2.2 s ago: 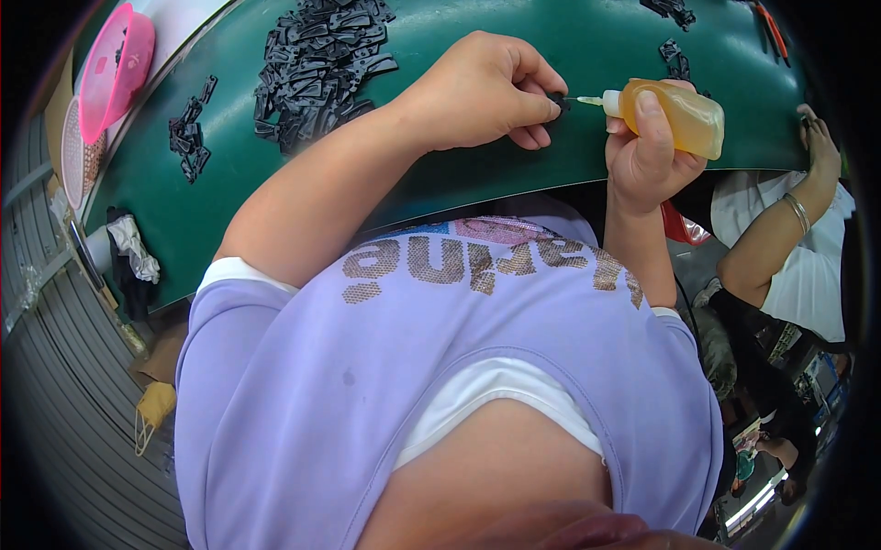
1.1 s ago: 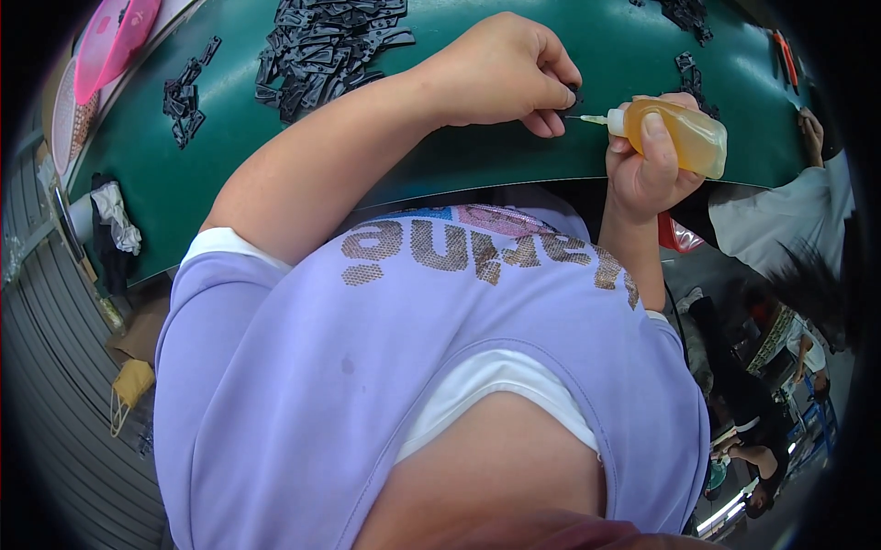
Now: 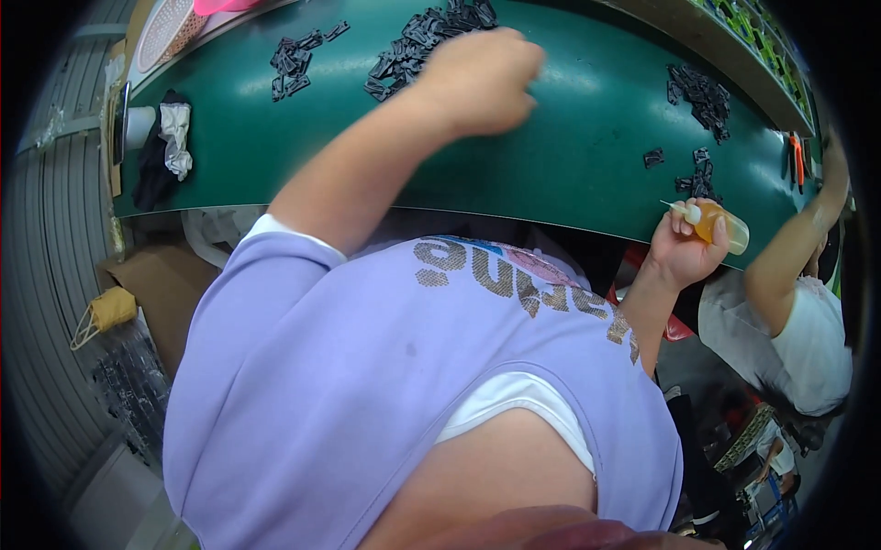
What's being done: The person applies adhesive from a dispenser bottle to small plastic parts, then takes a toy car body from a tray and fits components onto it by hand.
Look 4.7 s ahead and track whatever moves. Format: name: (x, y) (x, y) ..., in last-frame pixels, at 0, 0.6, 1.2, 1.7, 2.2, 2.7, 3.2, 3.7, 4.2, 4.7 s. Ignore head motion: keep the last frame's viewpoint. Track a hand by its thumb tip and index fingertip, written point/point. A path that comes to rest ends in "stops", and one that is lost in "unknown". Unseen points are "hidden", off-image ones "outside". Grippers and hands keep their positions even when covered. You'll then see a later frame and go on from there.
glue bottle with needle tip: (716, 225) (713, 217) (692, 199) (687, 198) (684, 196) (681, 206) (680, 206) (723, 233) (718, 222) (719, 230)
small black plastic part: hidden (610, 131) (603, 171) (605, 174) (605, 172) (605, 171) (613, 168) (622, 166) (644, 172) (644, 172)
left hand: (522, 94)/(523, 73) (598, 132)/(595, 118) (600, 173)/(609, 152) (602, 178)/(611, 154) unknown
right hand: (721, 222)/(710, 206) (716, 213)/(711, 199) (680, 181)/(679, 181) (674, 179)/(671, 179) (671, 179)/(673, 177) (668, 191)/(671, 187) (663, 192)/(667, 190) (726, 230)/(717, 213) stops

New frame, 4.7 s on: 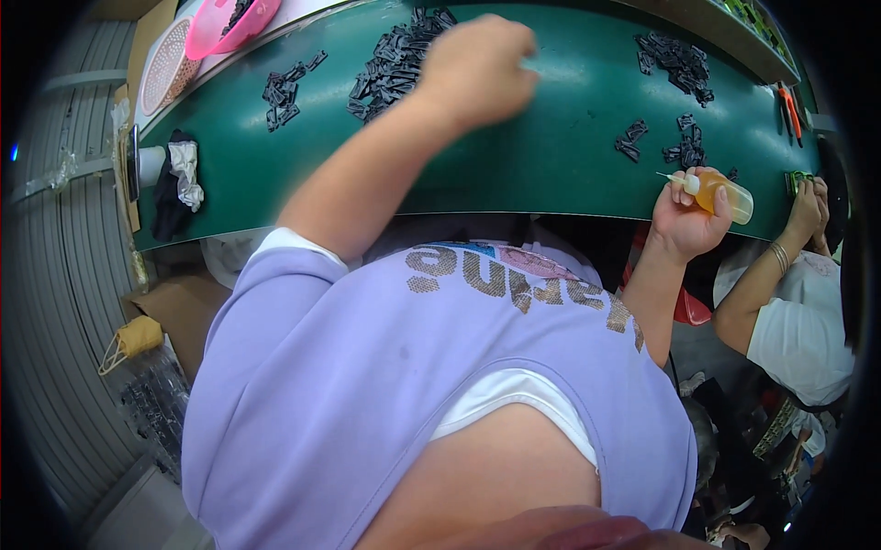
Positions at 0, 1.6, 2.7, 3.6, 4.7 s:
glue bottle with needle tip: (719, 195) (674, 179) (677, 186) (662, 185) (716, 185)
small black plastic part: hidden (589, 163) (587, 163) (588, 162) (598, 139)
left hand: (537, 77)/(526, 59) (588, 169)/(584, 158) (590, 166)/(585, 155) (591, 164)/(587, 161) (483, 78)/(466, 55)
right hand: (722, 193)/(712, 173) (659, 162)/(658, 162) (667, 175)/(664, 171) (644, 175)/(648, 168) (715, 193)/(712, 167)

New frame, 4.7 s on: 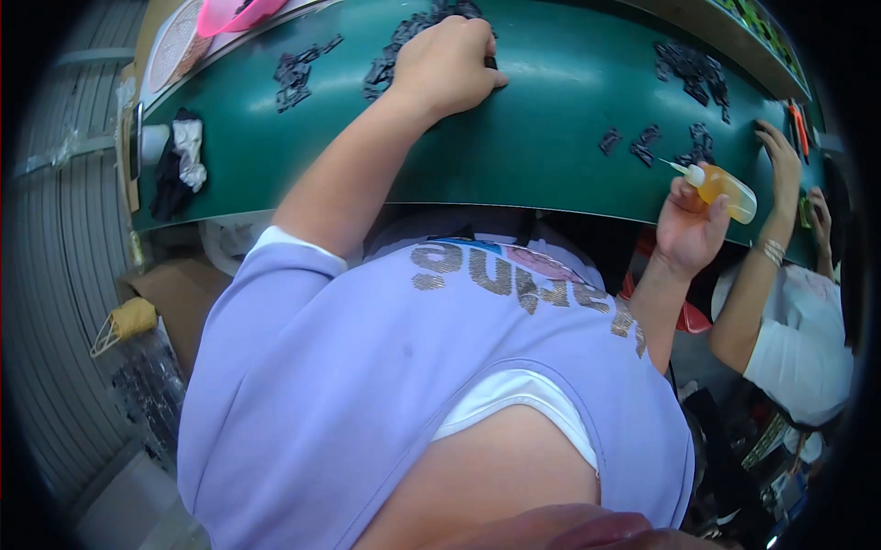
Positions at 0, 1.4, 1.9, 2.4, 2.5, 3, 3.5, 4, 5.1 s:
glue bottle with needle tip: (723, 192) (670, 171) (670, 171) (667, 171) (676, 173) (664, 177) (665, 175) (716, 198) (679, 175)
small black plastic part: (490, 62) (585, 156) (585, 156) (586, 156) (585, 155) (582, 156) (582, 155) (606, 152) hidden
left hand: (496, 73)/(479, 49) (584, 157)/(583, 145) (583, 160)/(583, 147) (585, 161)/(584, 148) (585, 159)/(583, 148) (585, 153)/(582, 147) (583, 151)/(580, 144) (547, 112)/(546, 90) (582, 163)/(581, 152)
right hand: (721, 200)/(719, 174) (650, 162)/(663, 147) (650, 161)/(661, 149) (649, 160)/(660, 149) (657, 164)/(668, 152) (646, 174)/(658, 154) (650, 171)/(661, 152) (717, 196)/(719, 176) (668, 169)/(680, 155)

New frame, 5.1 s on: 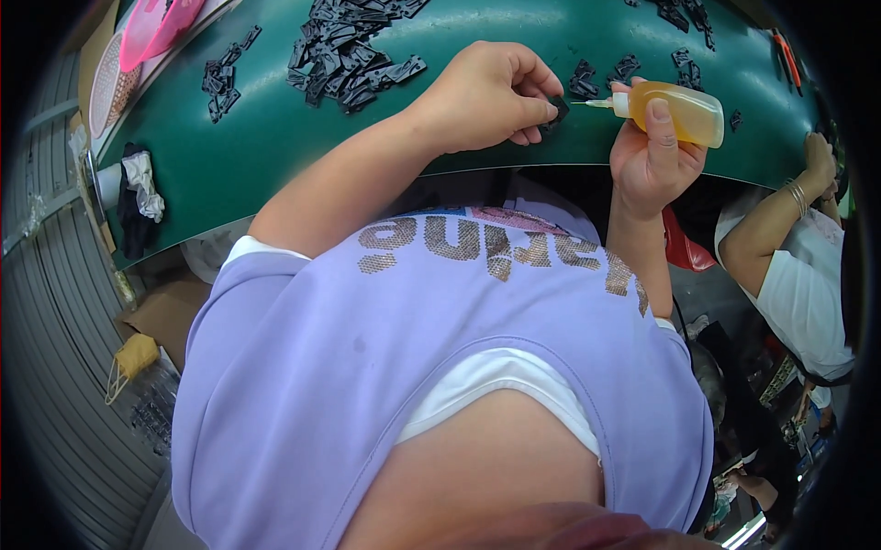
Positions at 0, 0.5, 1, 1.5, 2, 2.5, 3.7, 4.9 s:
glue bottle with needle tip: (673, 113) (660, 114) (659, 114) (661, 121) (650, 120) (684, 113) (688, 104) (653, 95)
small black plastic part: (555, 113) (557, 113) (558, 113) (554, 110) (554, 109) (548, 104) (575, 95) hidden
small black plastic part: hidden hidden hidden hidden hidden hidden (519, 43) (544, 95)
left hand: (556, 108)/(553, 96) (556, 110)/(554, 99) (556, 110)/(554, 100) (556, 101)/(554, 93) (554, 99)/(552, 91) (553, 92)/(550, 85) (531, 52)/(491, 44) (548, 92)/(548, 81)
right hand: (659, 106)/(671, 90) (638, 104)/(651, 87) (635, 106)/(648, 89) (646, 118)/(656, 97) (629, 120)/(638, 97) (675, 110)/(678, 93) (693, 108)/(683, 81) (627, 82)/(638, 71)

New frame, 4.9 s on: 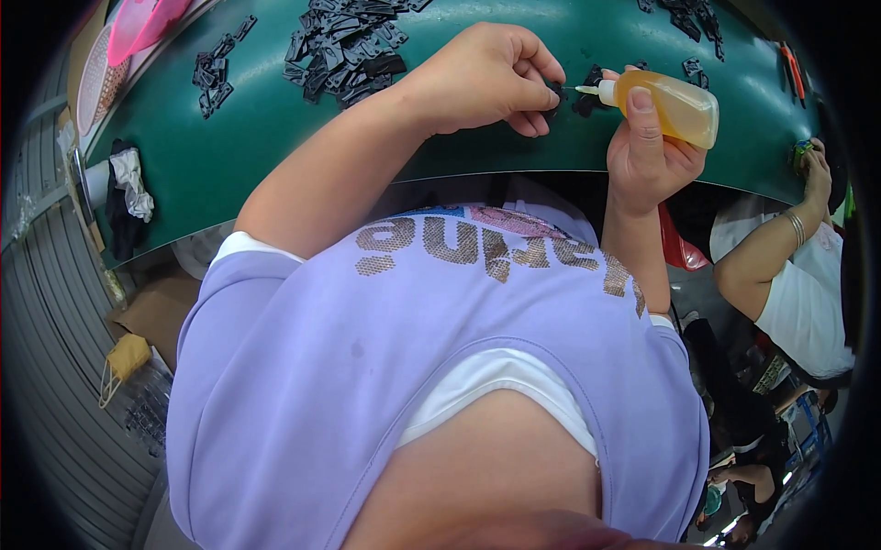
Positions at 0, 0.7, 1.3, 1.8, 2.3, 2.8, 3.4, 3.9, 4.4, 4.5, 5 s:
glue bottle with needle tip: (665, 107) (670, 110) (658, 114) (653, 112) (721, 128) (711, 122) (668, 120) (666, 124) (659, 121) (668, 124) (662, 129)
small black plastic part: (552, 98) (553, 96) (553, 93) (553, 92) (596, 88) hidden hidden hidden hidden hidden hidden
small black plastic part: hidden hidden hidden hidden hidden (422, 36) (557, 106) stops
left hand: (557, 96)/(556, 83) (556, 96)/(556, 85) (556, 91)/(555, 83) (556, 90)/(557, 84) (524, 95)/(528, 62) (428, 51)/(417, 38) (556, 113)/(556, 79) stops
right hand: (640, 92)/(652, 81) (647, 99)/(662, 86) (634, 111)/(648, 90) (625, 109)/(643, 89) (724, 133)/(714, 107) (711, 121)/(706, 98) (648, 109)/(657, 95) (644, 112)/(652, 98) (635, 109)/(647, 97) (639, 109)/(651, 99) (639, 124)/(648, 102)

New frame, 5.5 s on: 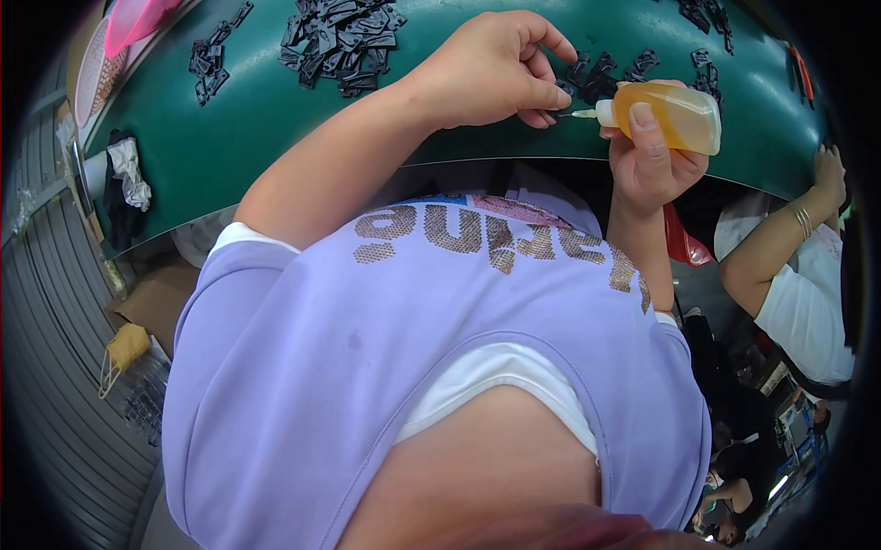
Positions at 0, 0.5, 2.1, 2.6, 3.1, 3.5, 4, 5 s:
glue bottle with needle tip: (665, 117) (717, 113) (674, 106) (686, 111) (665, 114) (660, 114) (713, 111) (709, 104)
small black plastic part: (560, 96) (592, 66) hidden hidden hidden hidden hidden hidden
small black plastic part: hidden hidden (564, 95) (563, 93) (565, 94) (574, 76) (585, 52) (606, 39)
left hand: (563, 96)/(565, 71) (587, 73)/(584, 56) (560, 96)/(565, 84) (561, 96)/(564, 85) (565, 89)/(565, 77) unknown
right hand: (638, 110)/(650, 92) (724, 114)/(705, 87) (652, 91)/(661, 83) (663, 95)/(675, 87) (639, 106)/(652, 89) (632, 106)/(645, 89) (726, 118)/(700, 85) (709, 111)/(694, 85)

